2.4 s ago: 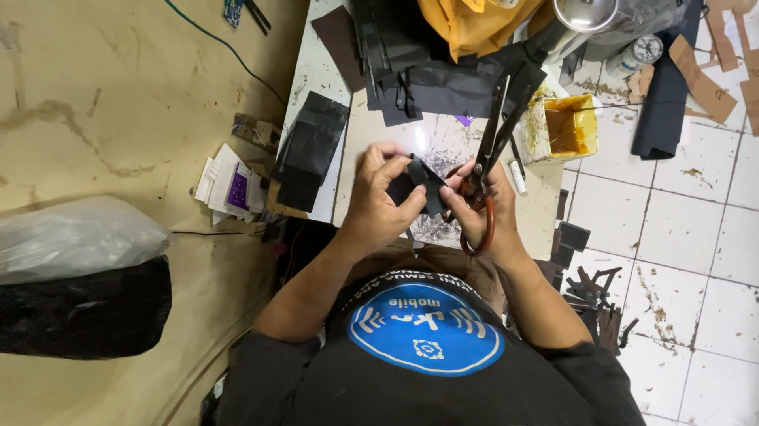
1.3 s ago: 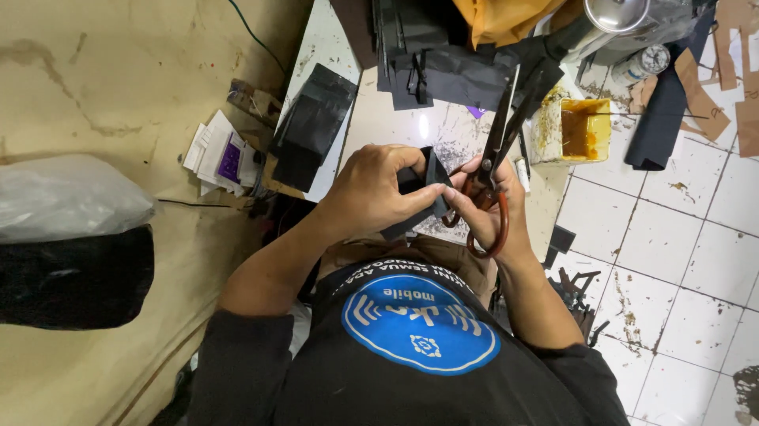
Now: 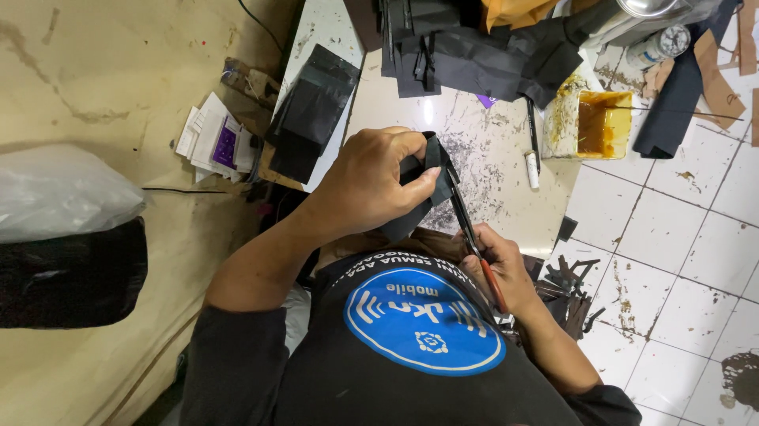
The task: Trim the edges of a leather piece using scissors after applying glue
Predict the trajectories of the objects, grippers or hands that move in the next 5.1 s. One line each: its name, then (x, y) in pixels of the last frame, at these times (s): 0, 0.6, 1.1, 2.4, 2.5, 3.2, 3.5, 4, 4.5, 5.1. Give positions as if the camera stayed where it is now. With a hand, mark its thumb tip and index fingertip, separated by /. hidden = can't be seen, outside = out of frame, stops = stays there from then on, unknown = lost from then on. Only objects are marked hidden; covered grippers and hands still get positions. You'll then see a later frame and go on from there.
large scissors with red-brown handles: (471, 240) (472, 241) (470, 242) (463, 242) (463, 242) (462, 242) (478, 220) (469, 209) (465, 223) (426, 276)
black leather piece: (420, 187) (417, 191) (415, 192) (433, 211) (433, 211) (431, 209) (389, 173) (315, 119) stops
left hand: (430, 168)/(423, 165) (429, 173)/(416, 168) (426, 175)/(417, 173) (437, 190)/(426, 196) (437, 190)/(426, 196) (433, 189)/(425, 192) (386, 188)/(382, 147) (315, 131)/(254, 63) (416, 265)/(421, 254) (371, 223)/(376, 213)
right hand: (466, 255)/(457, 246) (464, 257)/(456, 243) (464, 256)/(454, 246) (468, 253)/(446, 247) (469, 252)/(447, 248) (469, 252)/(441, 245) (490, 234)/(456, 221) (481, 218)/(451, 216) (480, 227)/(448, 230) (434, 276)/(422, 265)

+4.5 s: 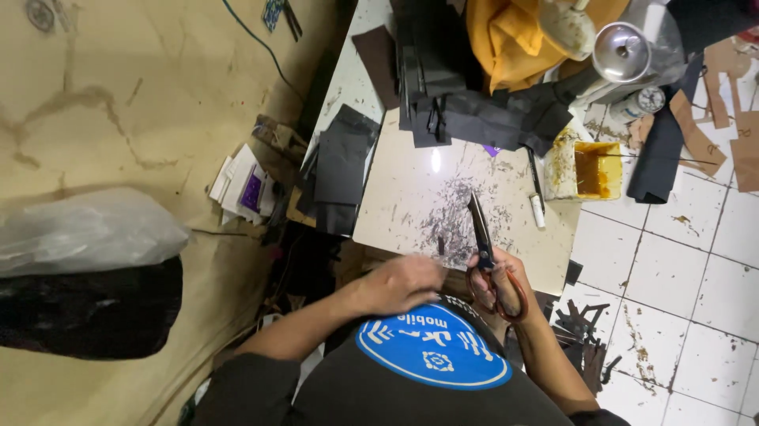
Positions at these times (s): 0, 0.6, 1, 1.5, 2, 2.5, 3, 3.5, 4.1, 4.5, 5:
large scissors with red-brown handles: (486, 257) (453, 306) (497, 286) (510, 228) (508, 217) (510, 214) (509, 211) (517, 216) (521, 203) (500, 213) (511, 213)
black leather piece: hidden (433, 36) (433, 36) (433, 36) (433, 36) (434, 30) (434, 32) (466, 221) (462, 222) (457, 207) (462, 212)
left hand: (440, 298)/(444, 288) (402, 255)/(406, 246) (433, 307)/(450, 287) (447, 294)/(462, 283) (466, 223)/(496, 206) (451, 33)/(413, 25) (422, 19)/(408, 20) (463, 199)/(462, 187) (440, 214)/(448, 205) (451, 215)/(455, 197) (460, 222)/(458, 222)
right hand: (501, 259)/(469, 264) (461, 306)/(448, 297) (514, 294)/(477, 280) (520, 236)/(490, 228) (522, 220)/(490, 216) (524, 216)/(490, 213) (520, 215)/(490, 211) (492, 231)/(493, 213) (488, 212)/(502, 198) (456, 219)/(480, 203) (470, 231)/(492, 208)

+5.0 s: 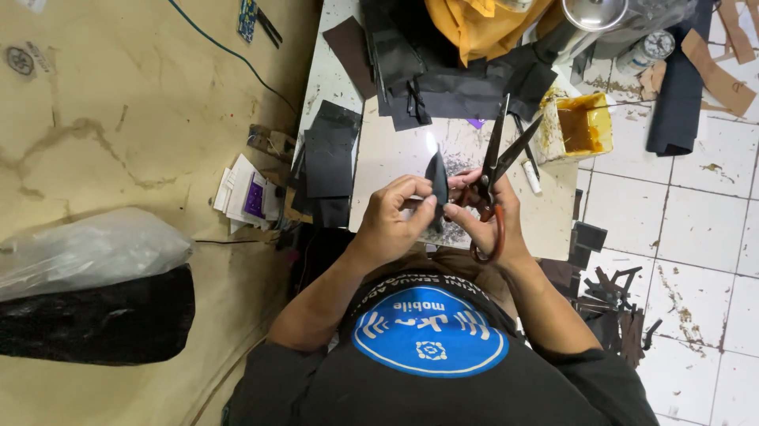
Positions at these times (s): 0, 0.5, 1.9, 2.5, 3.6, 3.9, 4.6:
large scissors with red-brown handles: (485, 183) (492, 191) (496, 187) (499, 188) (476, 250) stops
black leather piece: (436, 189) (444, 192) (439, 193) (443, 198) (430, 189) (430, 190) (424, 199)
left hand: (433, 198)/(433, 199) (450, 196)/(439, 200) (444, 194)/(435, 160) (449, 200)/(429, 205) (435, 185)/(422, 186) stops
right hand: (447, 206)/(466, 181) (460, 206)/(477, 186) (463, 203)/(478, 184) (463, 203)/(477, 185) (470, 256)/(458, 253) (472, 256)/(462, 252) (476, 260)/(466, 263)

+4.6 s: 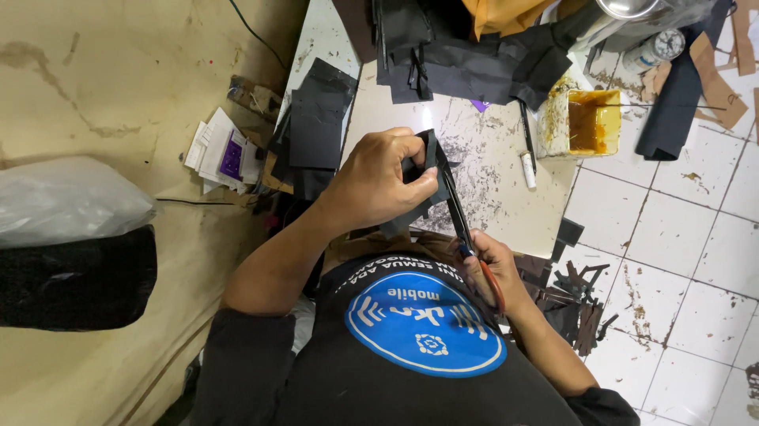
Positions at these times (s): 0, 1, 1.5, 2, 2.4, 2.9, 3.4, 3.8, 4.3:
large scissors with red-brown handles: (466, 247) (461, 242) (463, 242) (471, 237) (467, 238) (467, 237) (466, 241) (470, 240) (510, 184)
black leather piece: (420, 187) (431, 205) (434, 217) (429, 215) (432, 218) (432, 221) (426, 219) (422, 219) (299, 137)
left hand: (430, 172)/(417, 172) (441, 184)/(429, 190) (440, 193)/(432, 202) (436, 193)/(421, 200) (440, 195)/(429, 203) (444, 198)/(429, 208) (438, 205)/(420, 209) (436, 207)/(423, 206) (283, 127)/(259, 94)
right hand: (465, 256)/(453, 256) (471, 254)/(442, 243) (472, 251)/(446, 246) (482, 247)/(453, 237) (468, 254)/(454, 244) (460, 247)/(452, 244) (469, 257)/(451, 249) (460, 252)/(457, 245) (521, 186)/(492, 189)

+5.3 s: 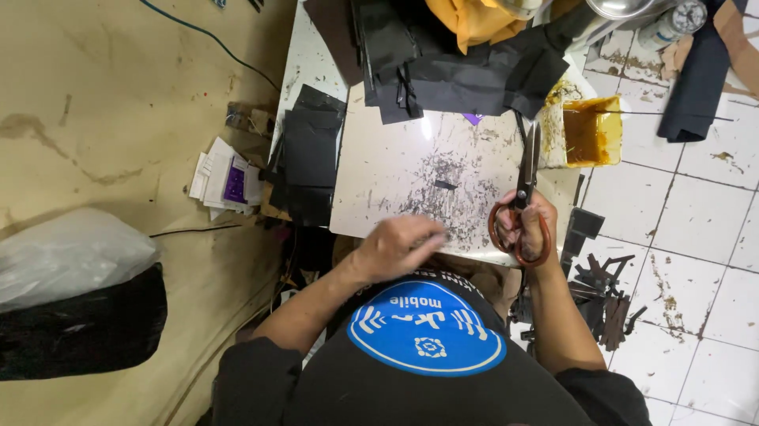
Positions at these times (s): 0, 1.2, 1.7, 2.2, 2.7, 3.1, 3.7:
large scissors with red-brown handles: (522, 199) (530, 190) (531, 191) (528, 188) (530, 181) stops
dark leather piece: hidden hidden (384, 1) (384, 1) (384, 1) outside outside
left hand: (443, 245)/(447, 238) (450, 202)/(444, 194) (427, 271)/(428, 271) (429, 264)/(468, 218) outside outside outside
right hand: (536, 203)/(506, 199) (535, 195)/(510, 192) (536, 197)/(512, 195) (535, 194)/(511, 191) (538, 186)/(512, 184) stops

